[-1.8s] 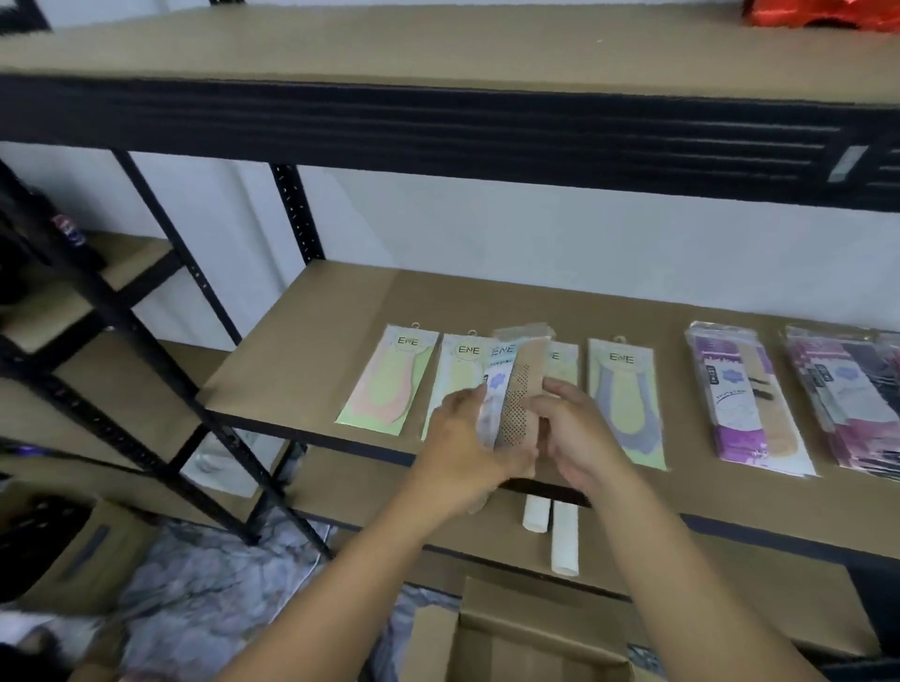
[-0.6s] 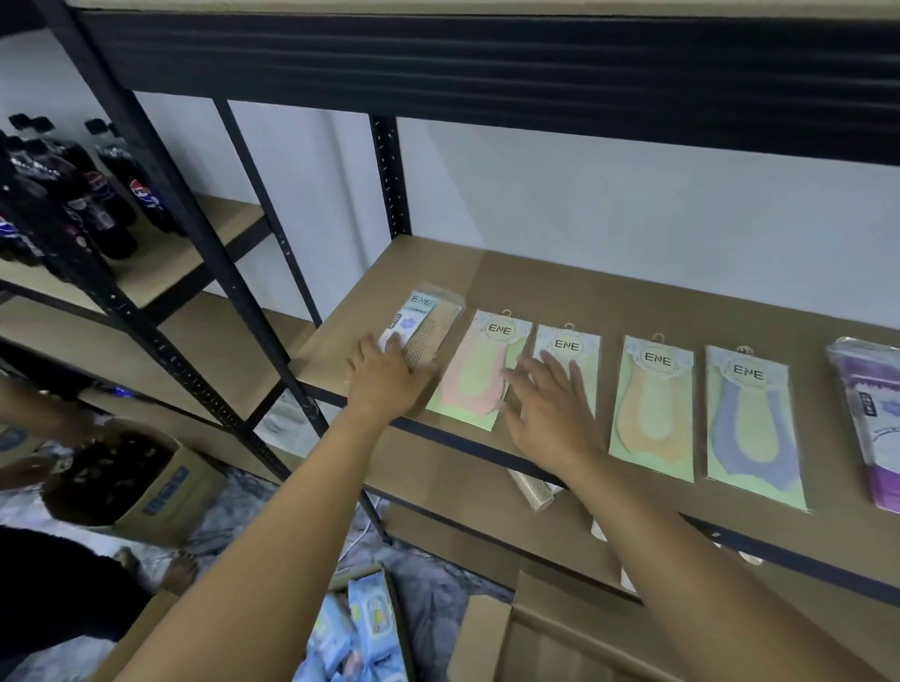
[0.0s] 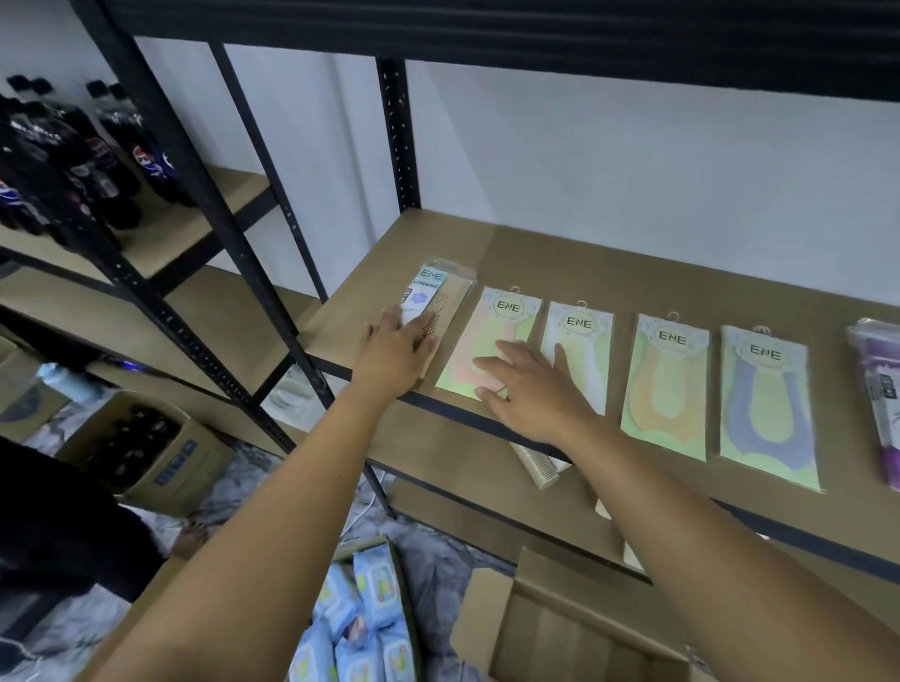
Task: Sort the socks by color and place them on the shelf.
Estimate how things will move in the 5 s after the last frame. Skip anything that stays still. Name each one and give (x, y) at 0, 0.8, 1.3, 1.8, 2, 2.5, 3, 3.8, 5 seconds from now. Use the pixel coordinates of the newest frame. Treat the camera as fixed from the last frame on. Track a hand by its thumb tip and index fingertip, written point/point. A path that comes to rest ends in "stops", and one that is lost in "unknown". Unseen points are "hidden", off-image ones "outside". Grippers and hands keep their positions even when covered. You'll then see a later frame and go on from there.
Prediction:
orange liner sock pack: (668, 385) (668, 385) (671, 381) (669, 386) (673, 389) (673, 386) (675, 386) (676, 375) (685, 350)
lavender liner sock pack: (768, 406) (768, 406) (768, 406) (768, 406) (765, 404) (762, 409) (753, 405) (770, 398) (764, 381)
left hand: (430, 335)/(426, 313) (448, 318)/(448, 296) (601, 390)/(596, 354) (601, 387)/(600, 353) (630, 384)/(633, 349) (682, 430)/(689, 395) (687, 424)/(688, 400) (683, 437)/(679, 406) (701, 394)/(696, 363)
right hand: (483, 384)/(477, 356) (549, 370)/(550, 341) (645, 405)/(653, 375) (644, 404)/(650, 374) (734, 416)/(734, 385) (765, 454)/(762, 417) (738, 352)/(769, 340) (745, 472)/(753, 431) (765, 360)/(784, 343)

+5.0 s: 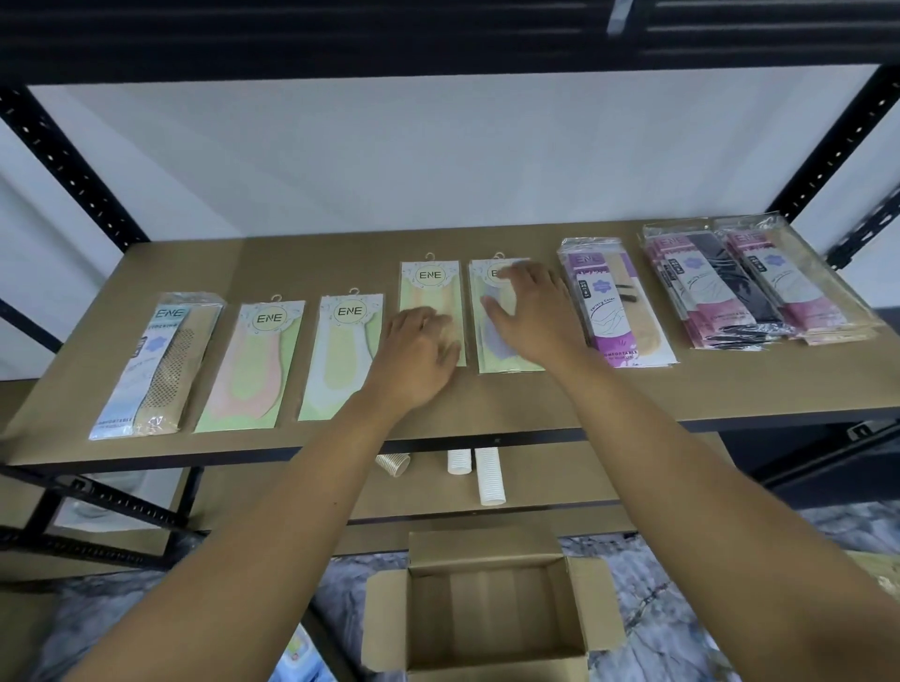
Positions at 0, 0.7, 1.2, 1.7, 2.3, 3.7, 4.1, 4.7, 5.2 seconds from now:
orange liner sock pack: (432, 312) (435, 337) (434, 344) (434, 346) (417, 342) stops
lavender liner sock pack: (506, 315) (514, 342) stops
beige stocking packs with purple label: (616, 302) (616, 302) (616, 302) (616, 302) (616, 302) (636, 335) (647, 346) (654, 335) (689, 344)
black stocking packs with pink label: (709, 285) (709, 285) (709, 285) (709, 285) (694, 270) (683, 313) (692, 321) (690, 318) (703, 323)
left hand: (452, 348)/(444, 320) (448, 359)/(437, 333) (447, 381)/(443, 363) (446, 388)/(443, 369) (589, 299)/(566, 278) (674, 346)/(629, 293) (681, 354)/(632, 301) (691, 328)/(633, 284) (688, 424)/(654, 363)
right hand: (489, 300)/(504, 280) (491, 315)/(497, 291) (488, 366)/(509, 326) (494, 410)/(507, 356) (695, 306)/(730, 290) (703, 357)/(734, 309) (706, 367)/(743, 317) (696, 338)/(736, 304) (744, 403)/(747, 353)

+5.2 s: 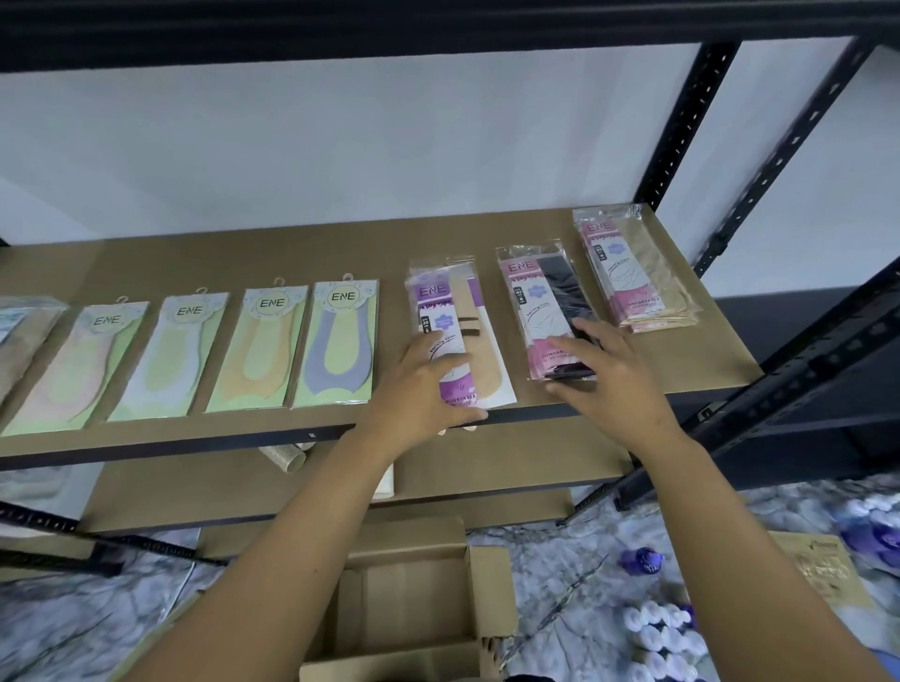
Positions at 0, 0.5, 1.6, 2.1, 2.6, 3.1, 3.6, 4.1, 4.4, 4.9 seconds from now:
beige stocking packs with purple label: (460, 335) (461, 331) (460, 324) (514, 321) stops
beige stocking packs with pink label: (634, 269) (634, 269) (634, 269) (634, 269) (634, 266) (640, 286) (655, 306) (660, 303) (653, 300) (652, 292)
left hand: (484, 413)/(466, 354) (477, 401)/(470, 348) (469, 393)/(470, 353) (545, 281)/(534, 254) (629, 226)/(634, 207) (642, 244)/(644, 230) (658, 262)/(656, 246) (623, 320)/(607, 282) (595, 385)/(566, 310) (578, 378)/(565, 317)
right hand: (550, 390)/(553, 342) (565, 383)/(564, 342) (572, 383)/(569, 342) (628, 326)/(702, 306) (614, 297)/(675, 270) (621, 323)/(675, 299) (633, 352)/(692, 326) (674, 382)/(689, 346) (676, 383)/(682, 343) (647, 344)/(699, 296)

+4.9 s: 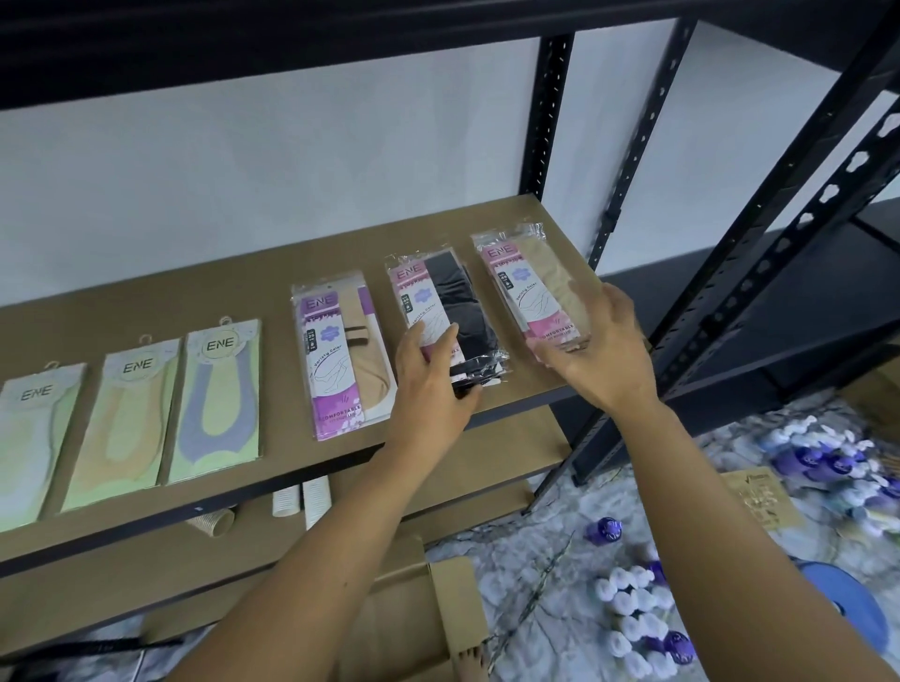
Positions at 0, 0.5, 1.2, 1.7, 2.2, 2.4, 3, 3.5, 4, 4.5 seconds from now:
left hand: (478, 388)/(453, 328) (485, 383)/(452, 327) (399, 359)/(330, 317) (391, 360)/(330, 324) (379, 369)/(330, 334) (380, 367)/(333, 335) (382, 303)/(374, 275) (408, 287)/(390, 269) (419, 301)/(413, 285) (405, 290)/(396, 259)
right hand: (535, 343)/(576, 285) (529, 350)/(564, 302) (406, 377)/(451, 313) (406, 372)/(448, 317) (403, 366)/(458, 320) (408, 367)/(456, 319) (432, 293)/(459, 275) (461, 292)/(452, 284) (437, 292)/(452, 265) (445, 268)/(444, 253)

